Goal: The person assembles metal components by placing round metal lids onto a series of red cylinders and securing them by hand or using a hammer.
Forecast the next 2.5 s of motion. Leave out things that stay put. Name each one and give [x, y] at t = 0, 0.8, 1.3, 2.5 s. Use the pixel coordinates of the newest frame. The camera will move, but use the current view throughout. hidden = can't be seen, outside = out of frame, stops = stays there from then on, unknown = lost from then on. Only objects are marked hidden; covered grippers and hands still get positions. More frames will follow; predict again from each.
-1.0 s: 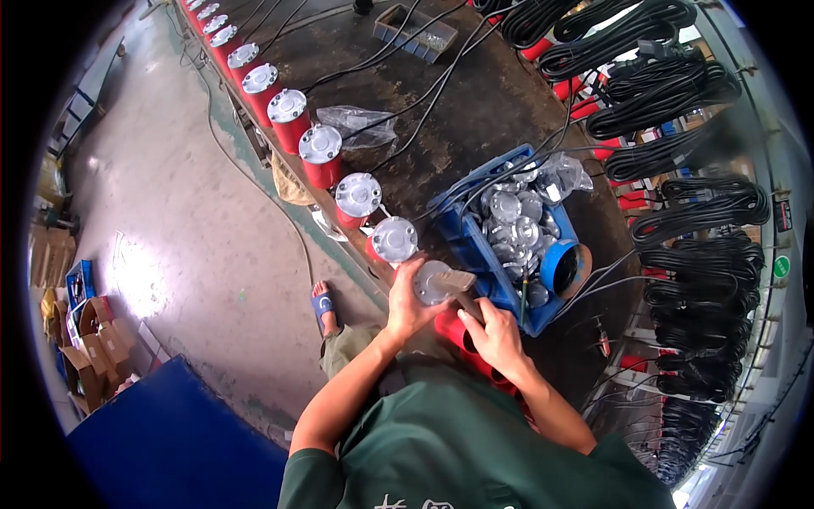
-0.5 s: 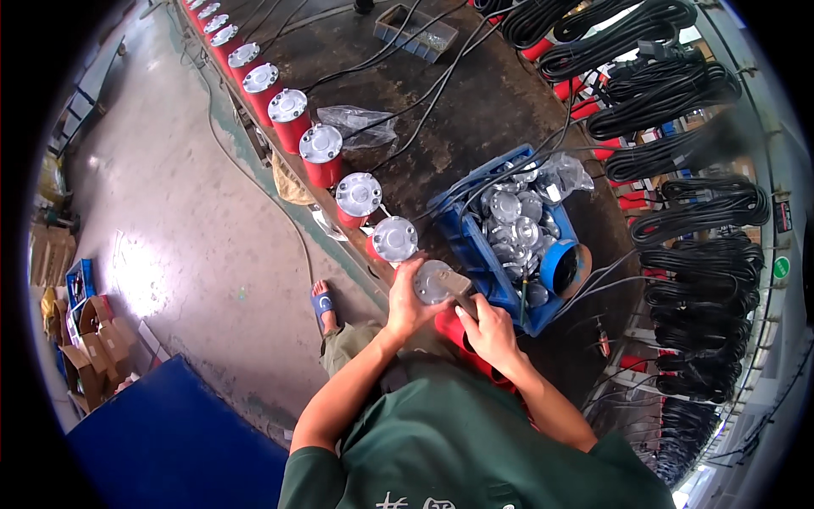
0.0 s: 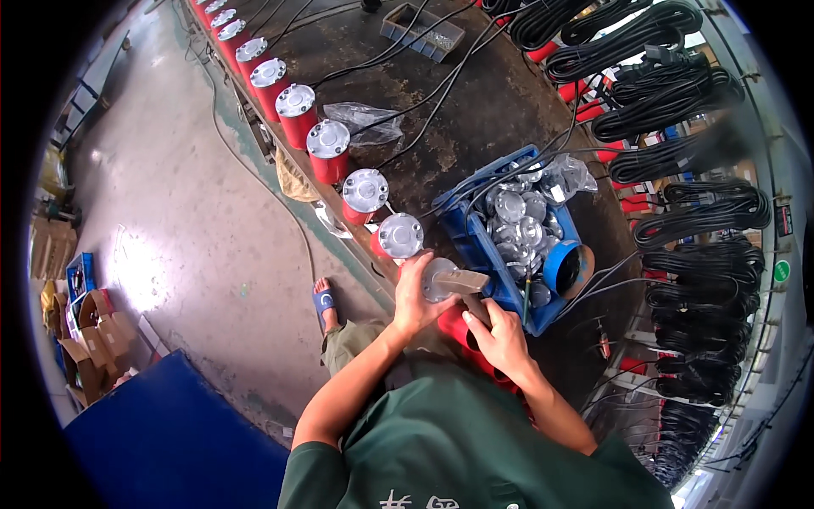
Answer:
hammer with wooden handle: [467, 290] [459, 279] [474, 272] [480, 285]

